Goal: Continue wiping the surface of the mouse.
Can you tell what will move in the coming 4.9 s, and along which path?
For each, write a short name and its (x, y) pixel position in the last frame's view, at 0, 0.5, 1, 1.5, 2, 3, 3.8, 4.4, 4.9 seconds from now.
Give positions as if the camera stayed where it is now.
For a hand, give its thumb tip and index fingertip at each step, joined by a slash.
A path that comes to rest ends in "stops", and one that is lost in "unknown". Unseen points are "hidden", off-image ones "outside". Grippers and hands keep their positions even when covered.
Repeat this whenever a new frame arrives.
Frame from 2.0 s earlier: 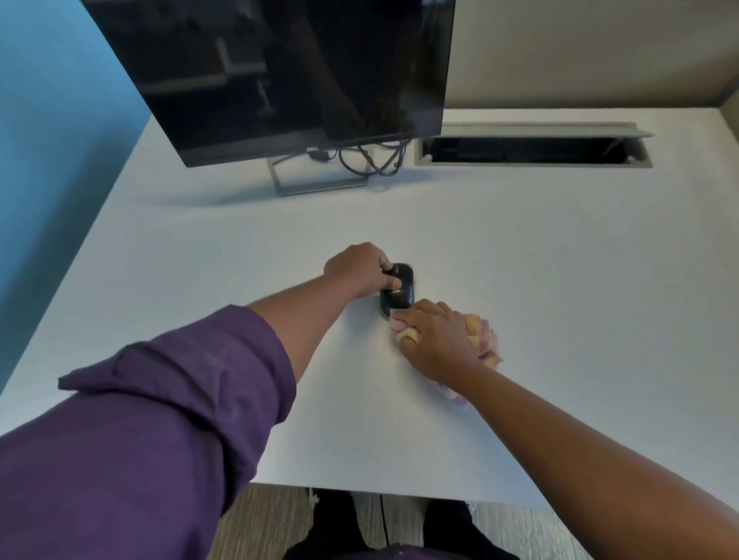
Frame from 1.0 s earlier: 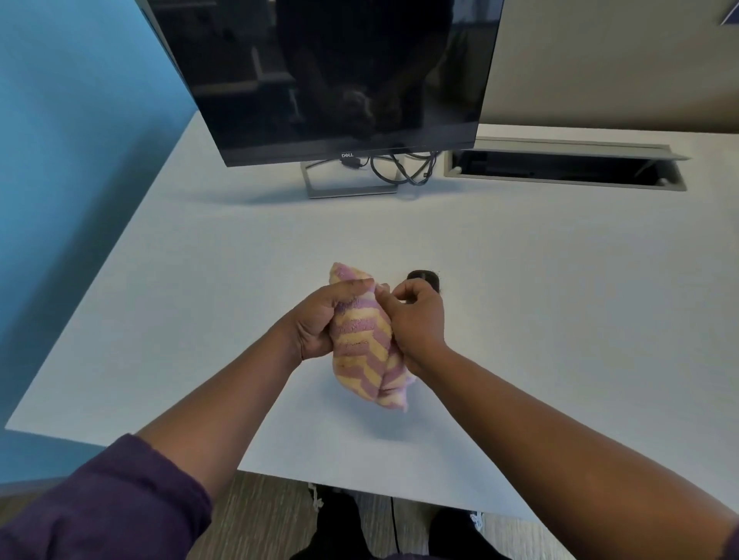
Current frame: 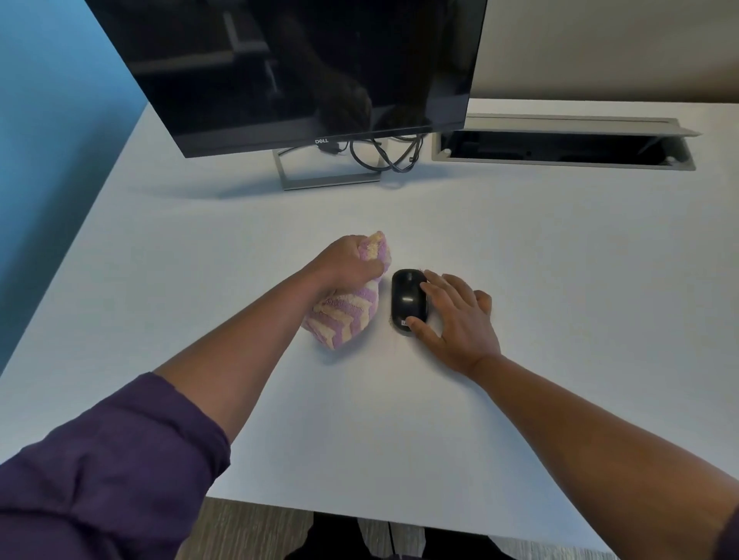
pink and yellow zigzag cloth: (348, 300) (342, 293) (368, 295) (367, 293) (363, 299) (357, 307) (346, 321) (361, 316) (357, 324)
left hand: (385, 263)/(379, 256) (376, 262)/(369, 238) (400, 277)/(406, 265) (399, 274)/(408, 276) (391, 280)/(398, 280) (391, 285)/(396, 278) (386, 314)/(387, 319) (388, 300)/(400, 291) (389, 306)/(396, 301)

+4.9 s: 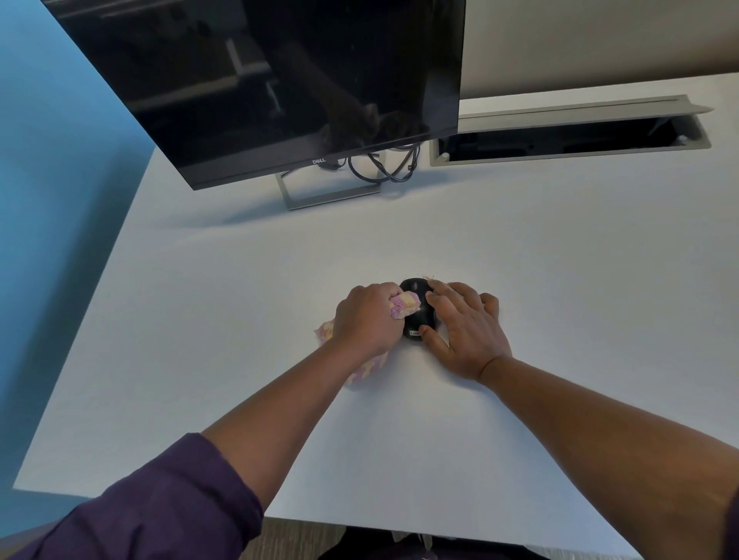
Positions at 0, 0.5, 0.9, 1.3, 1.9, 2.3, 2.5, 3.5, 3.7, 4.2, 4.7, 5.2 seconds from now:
pink and yellow zigzag cloth: (365, 337) (363, 329) (362, 349) (400, 380) (446, 361) (457, 363) (477, 362) (467, 389) (496, 383) (507, 303) (546, 237) (524, 215)
left hand: (395, 317)/(402, 312) (410, 329)/(412, 323) (410, 353)/(416, 347) (435, 346)/(421, 333) (465, 308)/(471, 318) (459, 307)/(475, 310) (445, 303)/(457, 304) (418, 307)/(391, 269) (418, 308)/(391, 265) (524, 247)/(514, 262) (545, 179)/(549, 198) (520, 209)/(503, 170)
right hand: (426, 328)/(431, 302) (426, 325)/(430, 304) (436, 319)/(432, 304) (451, 318)/(444, 296) (466, 338)/(457, 304) (436, 352)/(458, 285) (467, 341)/(476, 287) (445, 361)/(416, 336) (474, 351)/(446, 331) (505, 271)/(523, 217) (562, 199)/(554, 200) (541, 189)/(561, 169)

